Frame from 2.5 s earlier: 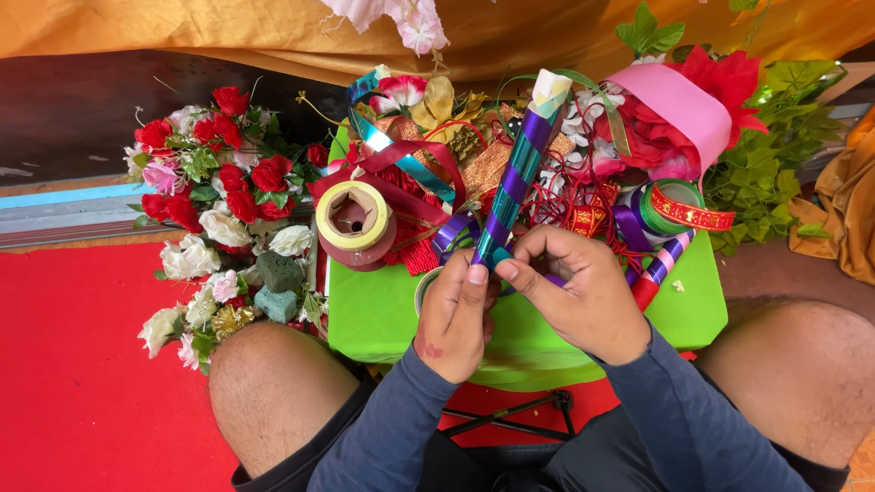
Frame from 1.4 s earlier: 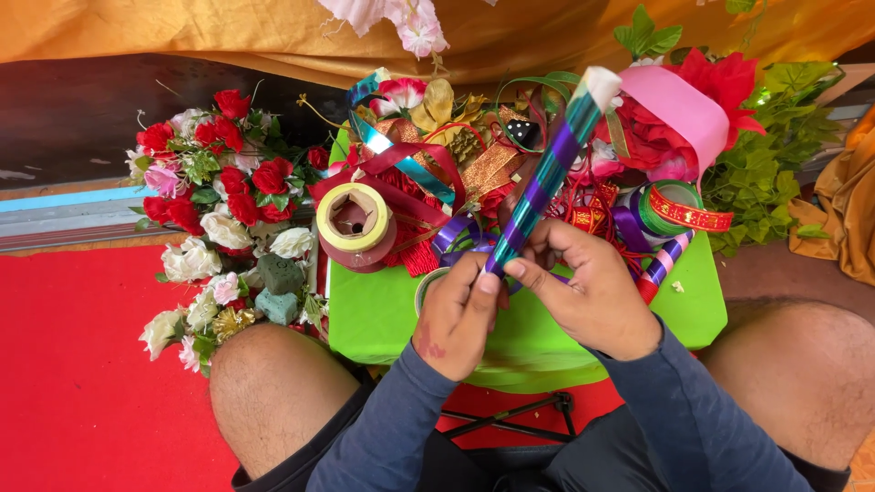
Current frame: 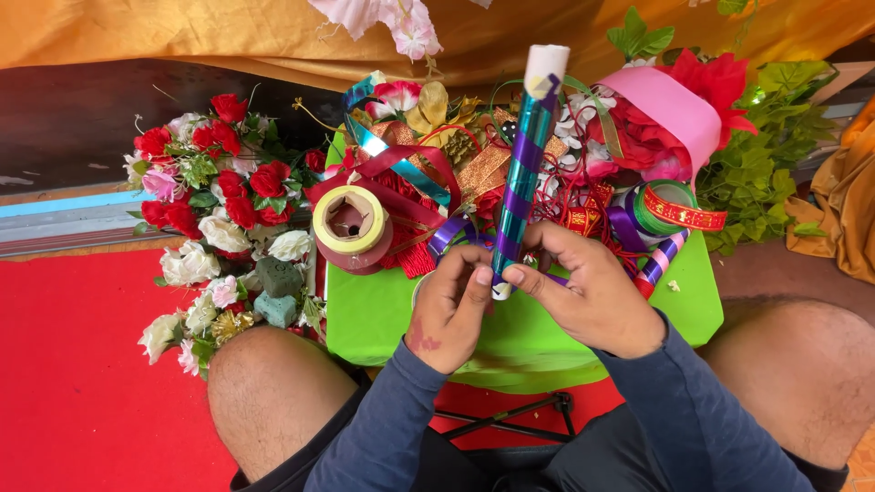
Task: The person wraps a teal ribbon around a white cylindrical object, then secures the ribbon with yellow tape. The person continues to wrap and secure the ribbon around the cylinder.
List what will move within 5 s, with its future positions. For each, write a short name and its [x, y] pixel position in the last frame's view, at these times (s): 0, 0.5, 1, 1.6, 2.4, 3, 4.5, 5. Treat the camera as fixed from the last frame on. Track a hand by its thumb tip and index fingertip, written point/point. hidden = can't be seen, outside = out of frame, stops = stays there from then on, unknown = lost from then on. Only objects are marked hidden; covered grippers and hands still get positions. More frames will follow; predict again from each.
white tube wrapped in teal and purple ribbon: [524, 171] [470, 192] [419, 216] [402, 236] [397, 237] [397, 245] [502, 309] [496, 299]
left hand: [479, 269]/[496, 266] [488, 278]/[489, 246] [485, 272]/[477, 241] [478, 271]/[465, 242] [476, 278]/[469, 246] [488, 281]/[473, 236] [527, 316]/[527, 325] [515, 298]/[499, 314]
right hand: [508, 268]/[507, 260] [502, 279]/[511, 266] [506, 266]/[505, 257] [499, 269]/[508, 265] [502, 271]/[498, 258] [503, 269]/[499, 249] [527, 292]/[517, 286] [516, 282]/[508, 273]

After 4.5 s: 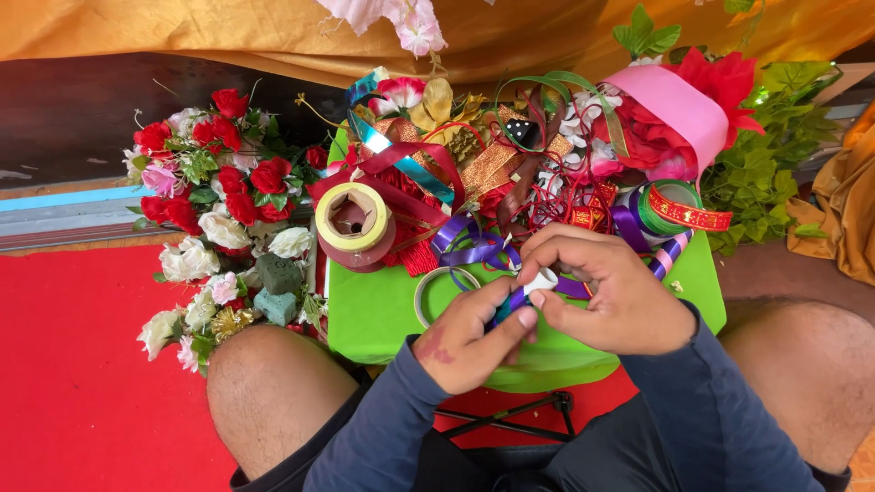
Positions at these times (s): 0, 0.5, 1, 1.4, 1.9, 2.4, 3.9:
white tube wrapped in teal and purple ribbon: [507, 307] [500, 297] [489, 299] [496, 290] [492, 287] [425, 275] [422, 300]
yellow masking tape roll: [447, 297] [447, 297] [447, 297] [447, 297] [447, 297] [447, 297] [479, 289]
left hand: [532, 314]/[532, 323] [520, 297]/[503, 312] [497, 279]/[509, 310] [496, 278]/[515, 304] [497, 286]/[510, 295] [421, 254]/[449, 264] [400, 259]/[437, 275]
right hand: [532, 290]/[522, 284] [521, 280]/[513, 271] [524, 276]/[505, 242] [509, 278]/[501, 244] [509, 279]/[505, 241] [483, 306]/[480, 295] [512, 300]/[501, 265]

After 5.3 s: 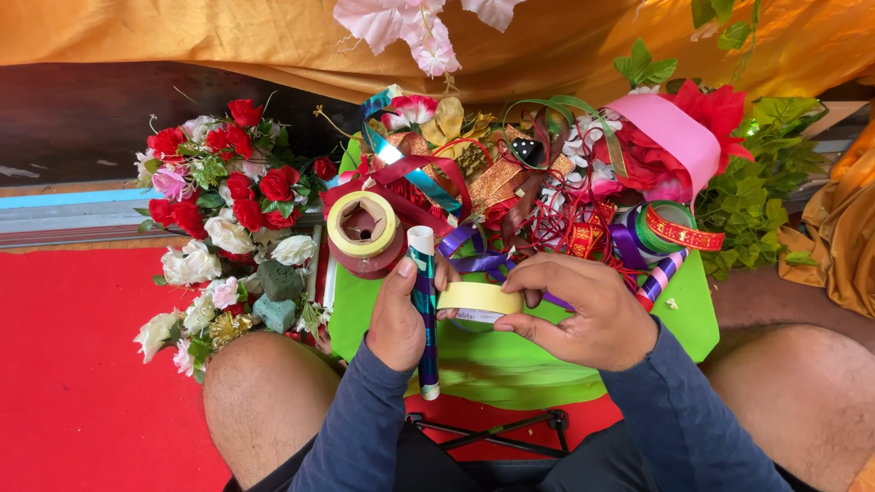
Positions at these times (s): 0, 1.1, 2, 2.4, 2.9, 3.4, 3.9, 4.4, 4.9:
right hand: [502, 314]/[509, 297] [503, 316]/[517, 310] [509, 325]/[525, 302] [524, 299]/[522, 300] [530, 298]/[524, 301] [522, 301]/[515, 299] [522, 305]/[512, 290] [521, 295]/[519, 299] [516, 288]/[516, 288]

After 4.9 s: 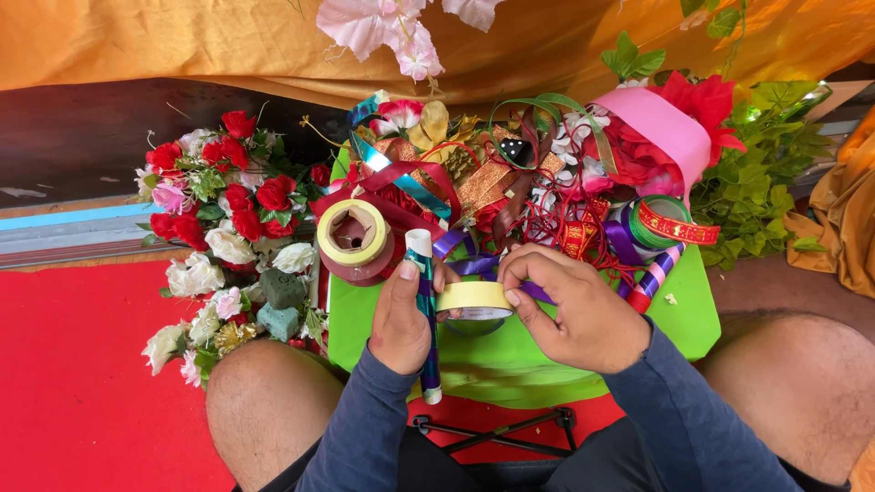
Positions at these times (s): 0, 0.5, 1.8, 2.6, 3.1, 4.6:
white tube wrapped in teal and purple ribbon: [427, 316] [428, 310] [431, 323] [430, 316] [426, 322] [438, 330]
yellow masking tape roll: [474, 302] [473, 294] [484, 313] [478, 303] [481, 314] [493, 322]
left hand: [406, 260]/[439, 289] [404, 262]/[438, 287] [416, 254]/[447, 289] [411, 266]/[445, 296] [412, 257]/[443, 291] [429, 255]/[457, 291]

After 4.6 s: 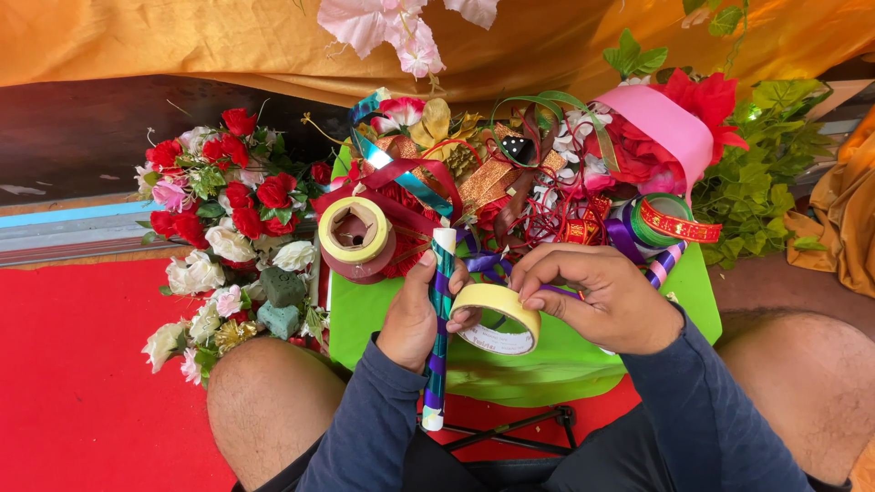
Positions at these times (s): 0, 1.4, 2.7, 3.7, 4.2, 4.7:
white tube wrapped in teal and purple ribbon: [439, 327] [429, 310] [451, 319] [452, 318] [466, 305] [477, 283]
left hand: [430, 252]/[458, 288] [414, 258]/[447, 281] [431, 272]/[469, 301] [436, 273]/[474, 300] [459, 273]/[490, 291] [481, 277]/[503, 285]
right hand: [523, 294]/[520, 296] [506, 357]/[497, 328] [514, 264]/[514, 252] [520, 264]/[517, 258] [520, 265]/[523, 261] [500, 264]/[502, 260]

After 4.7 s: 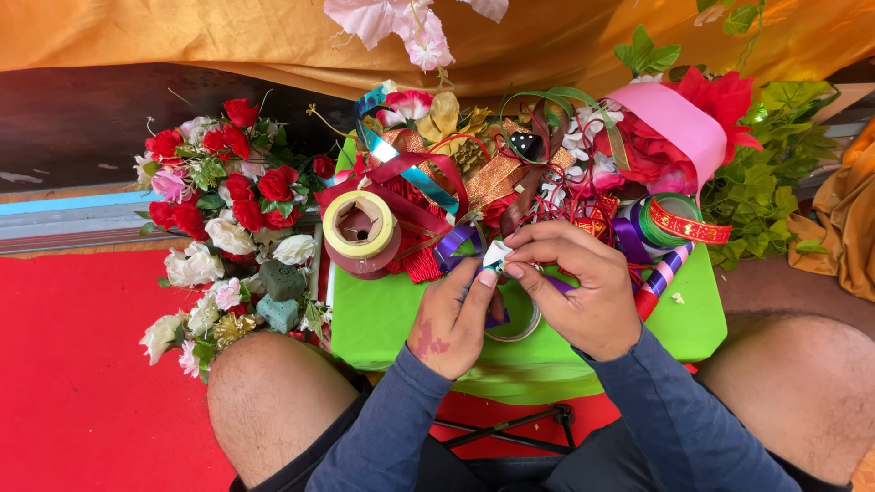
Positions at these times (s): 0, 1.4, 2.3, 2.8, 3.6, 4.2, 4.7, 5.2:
white tube wrapped in teal and purple ribbon: [483, 280] [486, 278] [492, 287] [493, 285] [496, 287] stops
left hand: [486, 274]/[508, 282] [490, 278]/[496, 284] [502, 284]/[501, 283] [507, 290]/[501, 284] [493, 278]/[513, 305] [493, 278]/[507, 311] stops
right hand: [507, 261]/[509, 257] [506, 257]/[509, 255] [521, 267]/[518, 267] [514, 264]/[518, 270] [514, 273]/[510, 269] [519, 268]/[513, 272] [524, 266]/[518, 273] [525, 264]/[520, 272]

